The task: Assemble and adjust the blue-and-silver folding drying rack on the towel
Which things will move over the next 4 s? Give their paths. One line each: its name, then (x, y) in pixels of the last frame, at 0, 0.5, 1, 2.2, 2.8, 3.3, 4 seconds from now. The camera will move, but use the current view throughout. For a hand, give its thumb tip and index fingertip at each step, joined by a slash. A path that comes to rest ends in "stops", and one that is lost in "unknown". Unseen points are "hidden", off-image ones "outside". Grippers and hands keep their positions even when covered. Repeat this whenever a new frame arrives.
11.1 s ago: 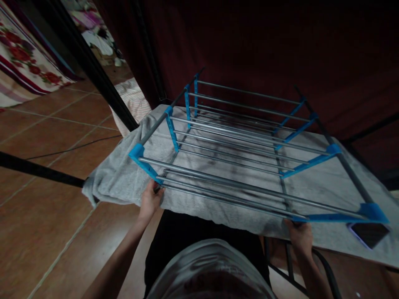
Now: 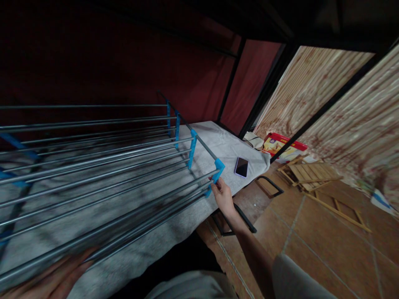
blue-and-silver drying rack: (115, 170) (117, 172) (104, 184) (87, 196) (86, 198) (69, 208) (82, 204)
right hand: (212, 184)/(209, 179) (212, 185)/(209, 181) (211, 188)/(210, 183) (166, 225)/(153, 219) outside outside outside

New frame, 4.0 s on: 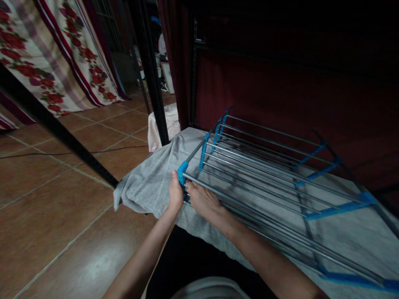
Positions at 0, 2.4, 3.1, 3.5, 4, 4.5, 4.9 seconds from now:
blue-and-silver drying rack: (257, 184) (266, 175) (268, 176) (268, 174) (271, 173) (275, 173) (276, 173)
left hand: (174, 171)/(185, 181) (257, 216)/(266, 205) (285, 220)/(288, 215) (286, 220)/(286, 215) (376, 262)/(368, 254) outside/(387, 266) outside/(388, 268)
right hand: (191, 188)/(184, 180) (297, 254)/(287, 236) outside outside (398, 271)/outside outside outside

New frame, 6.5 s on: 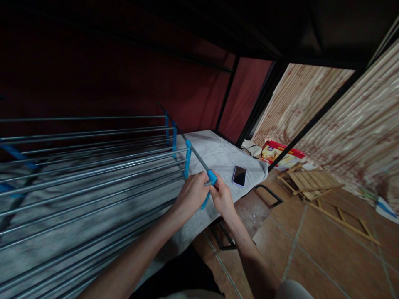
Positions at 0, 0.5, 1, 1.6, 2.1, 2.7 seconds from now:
blue-and-silver drying rack: (112, 177) (112, 178) (97, 189) (109, 198) (111, 202) (113, 200)
left hand: (207, 186)/(209, 185) (204, 187)/(208, 184) (204, 187)/(210, 183) outside/(121, 292) outside outside
right hand: (209, 187)/(208, 173) (208, 189)/(207, 174) (208, 190)/(207, 175) (207, 211)/(213, 199) (142, 276)/(121, 274) (118, 272)/(102, 274)

